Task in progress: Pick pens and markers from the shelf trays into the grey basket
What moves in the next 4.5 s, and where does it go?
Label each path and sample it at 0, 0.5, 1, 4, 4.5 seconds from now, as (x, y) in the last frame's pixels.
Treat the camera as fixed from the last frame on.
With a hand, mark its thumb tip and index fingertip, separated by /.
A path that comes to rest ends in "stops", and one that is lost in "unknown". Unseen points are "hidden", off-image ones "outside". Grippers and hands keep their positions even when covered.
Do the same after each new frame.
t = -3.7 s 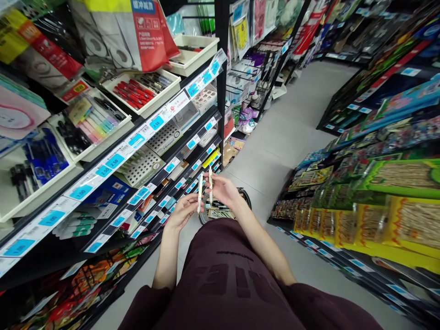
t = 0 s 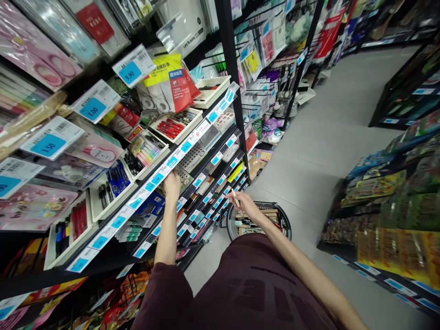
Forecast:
white pen: (235, 197) (221, 205) (213, 205) hidden hidden
left hand: (178, 167)/(179, 165) (220, 205)/(219, 200) (205, 202)/(203, 198) (170, 168)/(169, 170) (232, 230)/(237, 230)
right hand: (233, 196)/(226, 199) (221, 208)/(219, 208) (220, 209)/(220, 208) (280, 194)/(278, 194) (307, 227)/(307, 228)

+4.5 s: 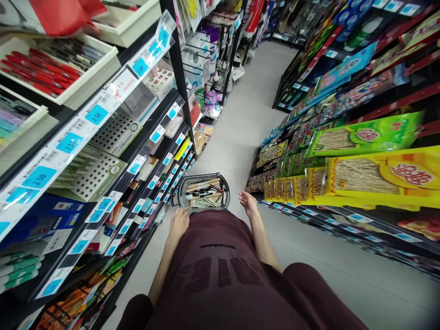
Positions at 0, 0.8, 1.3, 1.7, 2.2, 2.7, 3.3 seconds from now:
right hand: (243, 192)/(242, 192) (244, 221)/(244, 224) (240, 211)/(240, 213) (230, 203)/(229, 202) (219, 192)/(219, 190) (219, 188)/(218, 187) (215, 186)/(215, 186)

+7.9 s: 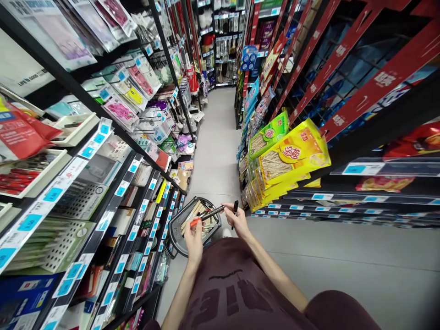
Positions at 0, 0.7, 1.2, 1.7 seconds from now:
left hand: (200, 220)/(198, 218) (198, 225)/(193, 222) (197, 225)/(197, 231) unknown
right hand: (226, 208)/(221, 204) (223, 211)/(222, 212) stops

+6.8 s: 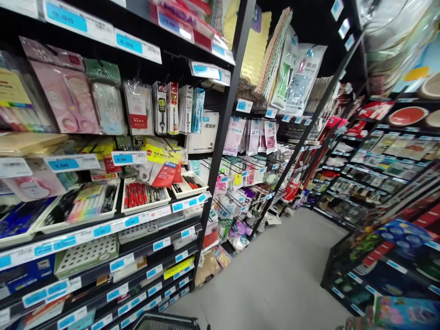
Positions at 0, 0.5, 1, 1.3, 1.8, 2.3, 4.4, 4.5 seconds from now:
black marker pen: hidden outside outside outside outside outside (174, 291) (187, 257)

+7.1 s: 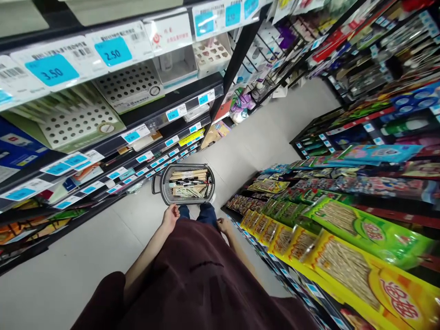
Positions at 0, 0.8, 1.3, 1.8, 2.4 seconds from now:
black pen pack with red end: hidden (203, 174) (209, 177) stops
left hand: (177, 203)/(175, 207) (204, 179)/(204, 177) (208, 178)/(207, 175) (211, 172)/(210, 169) (210, 174)/(210, 173)
right hand: (215, 221)/(217, 221) (213, 212)/(217, 210) (215, 213)/(223, 209) stops

